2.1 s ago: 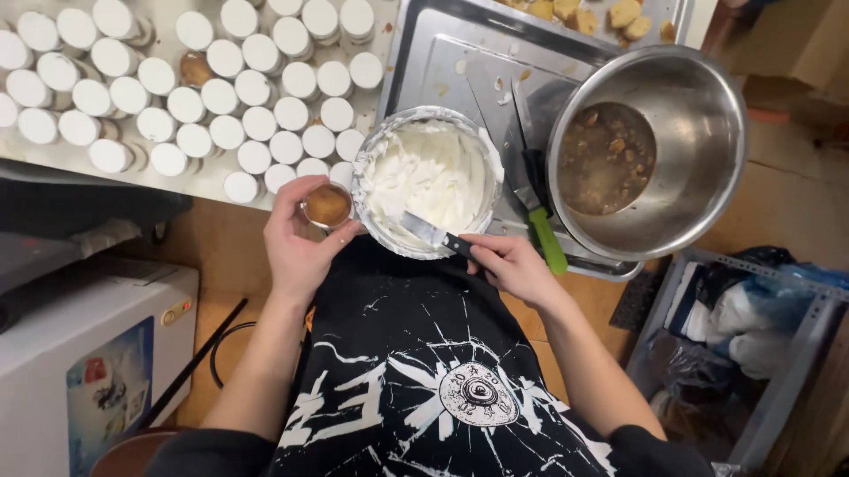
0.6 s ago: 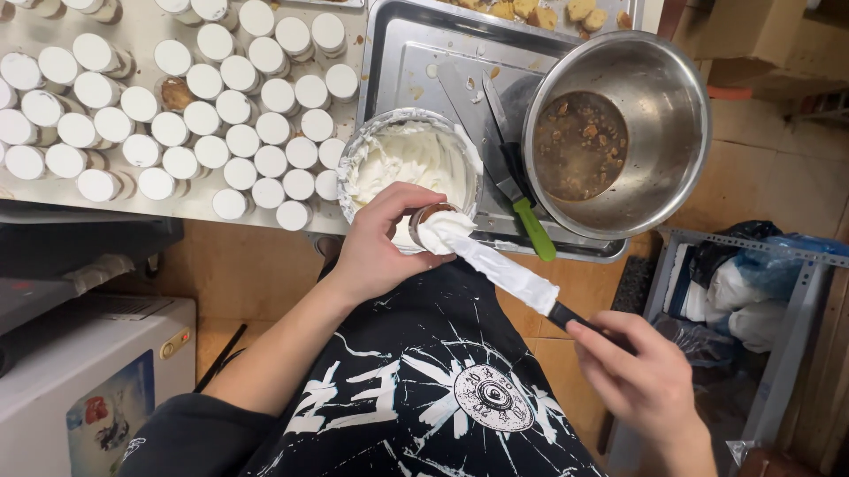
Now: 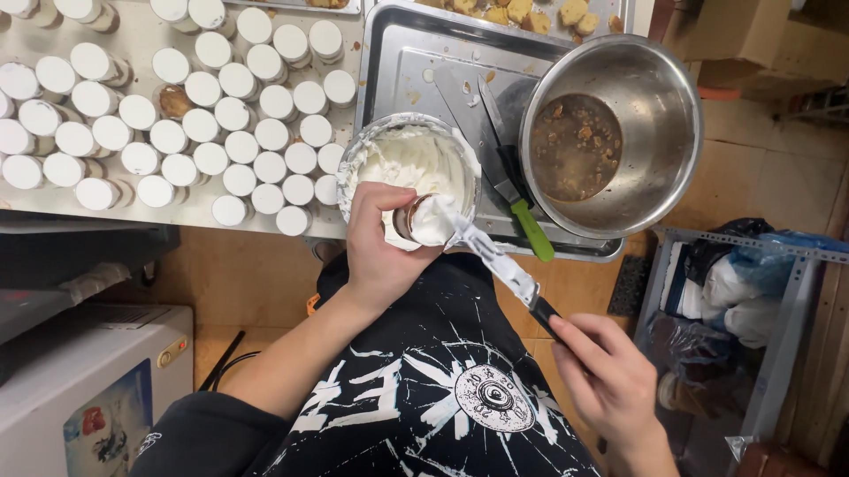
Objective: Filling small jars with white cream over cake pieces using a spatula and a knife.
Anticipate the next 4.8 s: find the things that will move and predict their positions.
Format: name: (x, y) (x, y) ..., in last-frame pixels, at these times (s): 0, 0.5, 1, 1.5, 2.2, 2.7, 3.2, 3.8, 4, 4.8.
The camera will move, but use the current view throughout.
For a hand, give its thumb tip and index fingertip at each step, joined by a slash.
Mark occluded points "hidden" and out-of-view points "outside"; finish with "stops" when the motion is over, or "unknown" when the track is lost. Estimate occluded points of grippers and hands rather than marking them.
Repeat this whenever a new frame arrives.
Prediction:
small jar of cake and cream: (426, 220) (441, 221) (492, 230) (530, 236) (543, 245) (527, 248) (388, 192) (391, 196) (450, 214) (456, 201)
black-handled kitchen knife: (517, 281) (538, 286) (563, 312) (584, 321) (601, 319) (599, 319) (482, 234) (503, 250) (518, 256) (549, 267)
left hand: (448, 232)/(410, 198) (464, 232)/(422, 198) (510, 240)/(482, 201) (544, 245)/(525, 209) (547, 268)/(549, 220) (529, 271)/(534, 222) (411, 206)/(382, 167) (413, 217)/(389, 173) (461, 245)/(452, 191) (466, 229)/(460, 175)
right hand: (558, 343)/(557, 319) (569, 349)/(576, 324) (591, 370)/(600, 349) (610, 378)/(621, 357) (634, 377)/(637, 353) (632, 376)/(634, 351) (516, 263)/(509, 241) (537, 293)/(525, 268) (551, 309)/(557, 287) (589, 320)/(594, 301)

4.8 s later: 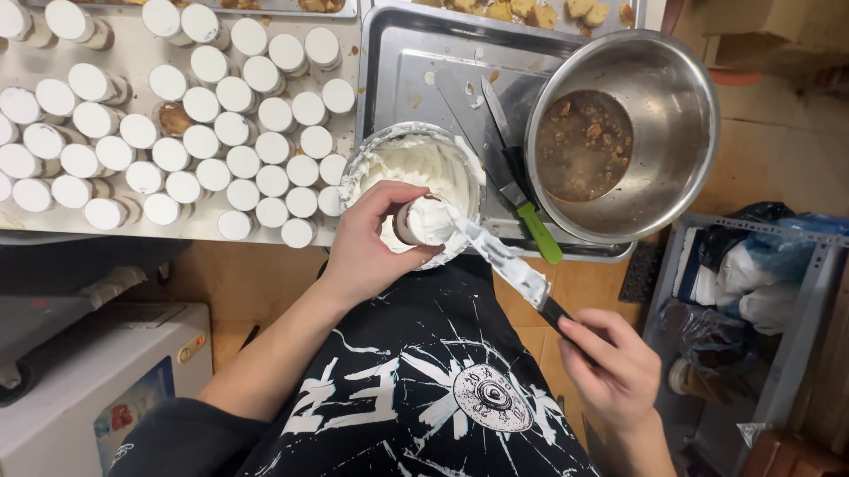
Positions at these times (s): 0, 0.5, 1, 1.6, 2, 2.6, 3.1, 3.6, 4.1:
small jar of cake and cream: (426, 221) (438, 216) (442, 233) (417, 232) (416, 225) (374, 198) (410, 239) (401, 232) (368, 217)
black-handled kitchen knife: (525, 282) (491, 282) (514, 272) (498, 266) (484, 303) (519, 303) (479, 274) (477, 305) (521, 285)
left hand: (437, 249)/(428, 195) (450, 239)/(433, 192) (430, 267)/(441, 212) (397, 187)/(434, 198) (388, 186)/(416, 207) (342, 176)/(374, 180) (403, 197)/(416, 227) (389, 195)/(404, 219) (351, 188)/(371, 209)
right hand: (565, 336)/(569, 318) (532, 335)/(532, 313) (547, 327)/(553, 306) (541, 317)/(544, 297) (527, 351)/(523, 332) (548, 350)/(539, 326) (514, 309)/(506, 281) (505, 348)/(496, 323) (544, 327)/(538, 306)

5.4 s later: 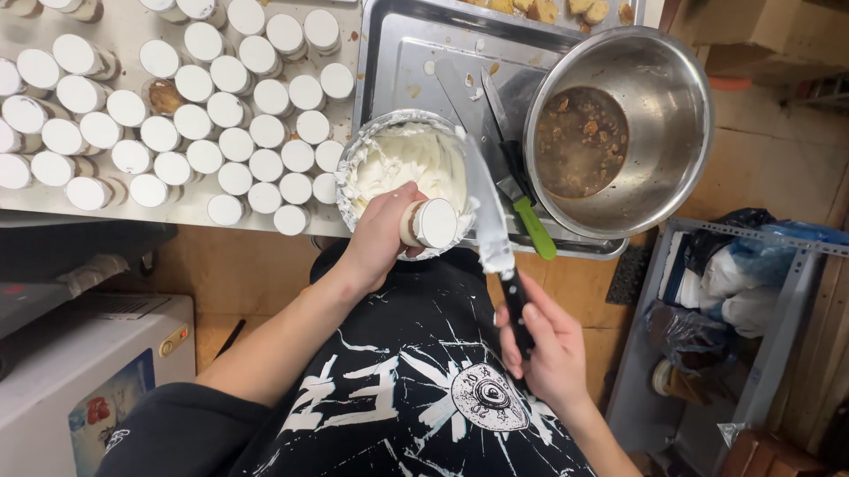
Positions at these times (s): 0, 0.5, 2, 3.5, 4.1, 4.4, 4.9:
small jar of cake and cream: (431, 224) (436, 199) (391, 196) (268, 205) (169, 172) (166, 185) (132, 155)
black-handled kitchen knife: (497, 252) (523, 230) (501, 253) (303, 228) (321, 218) (269, 216) (226, 203)
left hand: (409, 184)/(432, 216) (434, 224)/(421, 183) (373, 219)/(391, 185) (231, 183)/(270, 201) (134, 184)/(179, 148) (192, 211)/(164, 154) (168, 166)/(91, 130)
right hand: (531, 310)/(519, 270) (547, 293)/(536, 253) (525, 309)/(525, 278) (337, 285)/(327, 253) (335, 286)/(342, 246) (288, 286)/(295, 243) (246, 265)/(250, 224)

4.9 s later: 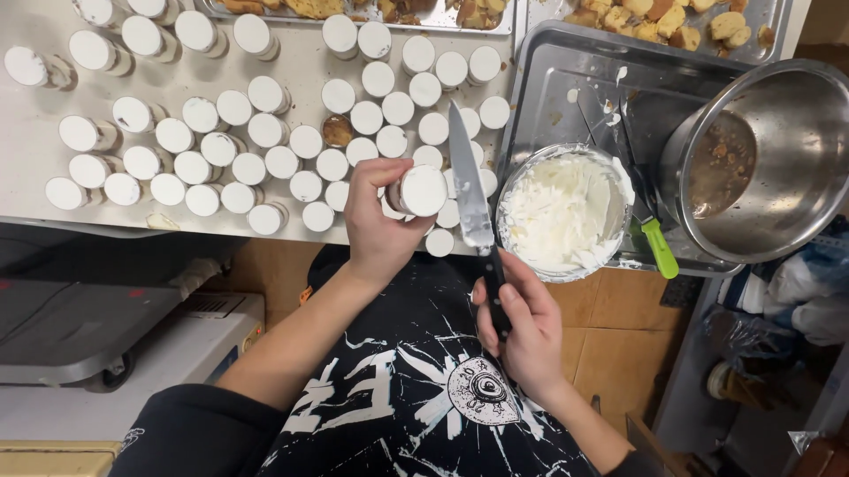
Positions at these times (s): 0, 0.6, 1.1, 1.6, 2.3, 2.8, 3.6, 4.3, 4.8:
small jar of cake and cream: (419, 192) (383, 185) (422, 205) (434, 201) (474, 205) (497, 205) (270, 50) (275, 54) (275, 54)
black-handled kitchen knife: (479, 232) (503, 274) (467, 251) (561, 259) (571, 307) (578, 355) (663, 265) (681, 278) (686, 282)
left hand: (437, 200)/(401, 173) (414, 202)/(376, 166) (429, 226)/(416, 175) (448, 227)/(430, 173) (482, 230)/(468, 183) (499, 228)/(487, 178) (337, 100)/(307, 44) (348, 157)/(337, 119) (350, 150)/(345, 105)
right hand: (508, 290)/(499, 250) (523, 317)/(522, 288) (499, 305)/(495, 276) (558, 305)/(568, 284) (582, 342)/(567, 335) (583, 382)/(568, 392) (652, 307)/(633, 296) (664, 322)/(643, 307) (670, 326)/(650, 311)

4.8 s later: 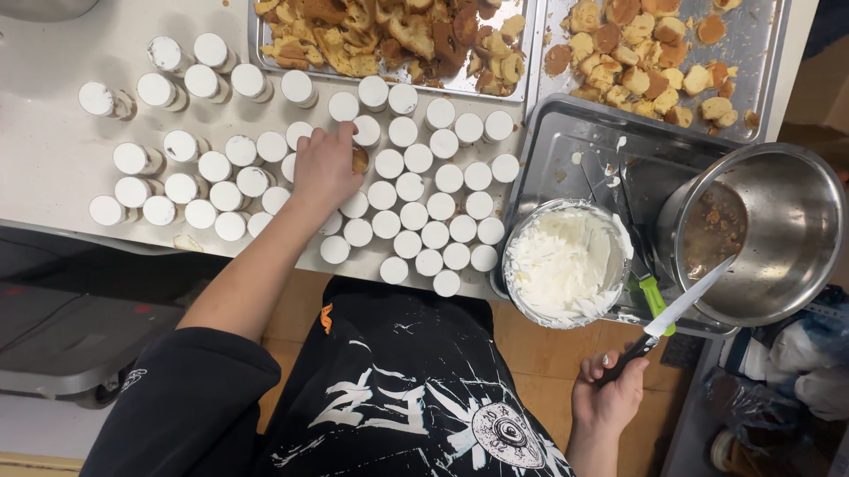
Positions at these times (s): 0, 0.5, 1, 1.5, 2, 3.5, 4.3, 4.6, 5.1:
small jar of cake and cream: (356, 160) (360, 154) (339, 172) (420, 242) (471, 248) (425, 246) (433, 244) (458, 257) (447, 254)
black-handled kitchen knife: (665, 321) (675, 326) (601, 312) (542, 302) (555, 298) (584, 309) (548, 303) (514, 298) (521, 307)
left hand: (354, 175)/(353, 135) (361, 173)/(345, 142) (361, 189)/(325, 158) (434, 260)/(415, 220) (478, 267)/(466, 223) (433, 266)/(421, 224) (439, 266)/(429, 223) (462, 281)/(460, 234) (448, 277)/(445, 231)
right hand: (649, 363)/(631, 347) (658, 362)/(639, 349) (636, 353)/(630, 342) (553, 325)/(554, 306) (566, 349)/(568, 314) (609, 358)/(613, 326) (568, 347)/(560, 319) (533, 350)/(537, 326) (547, 363)/(550, 336)

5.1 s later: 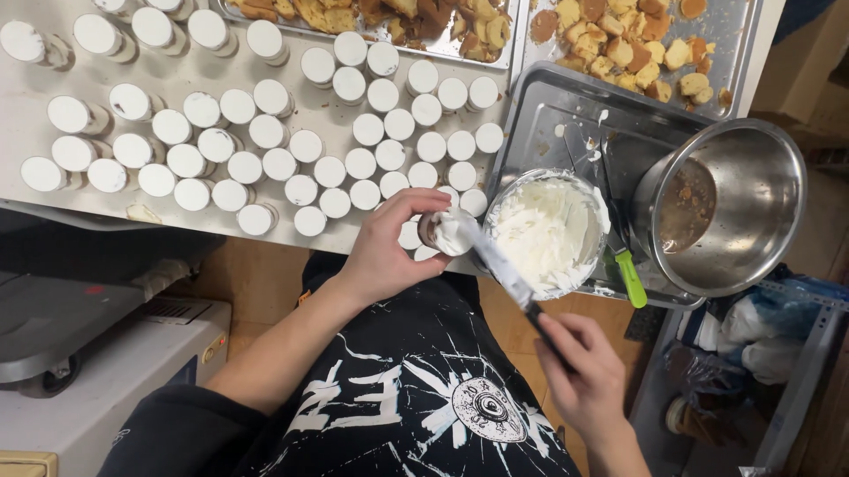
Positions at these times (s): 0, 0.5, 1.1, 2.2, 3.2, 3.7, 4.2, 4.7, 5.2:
small jar of cake and cream: (447, 232) (450, 238) (450, 244) (432, 220) (463, 233) (464, 230) (466, 216) (475, 217) (464, 214)
black-handled kitchen knife: (516, 288) (520, 304) (535, 300) (523, 281) (545, 313) (526, 317) (527, 372) (525, 272) (520, 249)
left hand: (445, 256)/(444, 208) (442, 268)/(445, 219) (450, 272)/(448, 223) (437, 246)/(419, 202) (460, 259)/(456, 213) (456, 256)/(462, 208) (466, 243)/(462, 197) (464, 249)/(467, 196) (457, 240)/(445, 200)
right hand: (540, 343)/(545, 317) (553, 358)/(551, 335) (561, 353)/(561, 328) (538, 310)/(540, 287) (560, 373)/(571, 346) (549, 373)/(548, 338) (521, 407)/(531, 394) (551, 326)/(544, 289) (533, 316)/(539, 273)

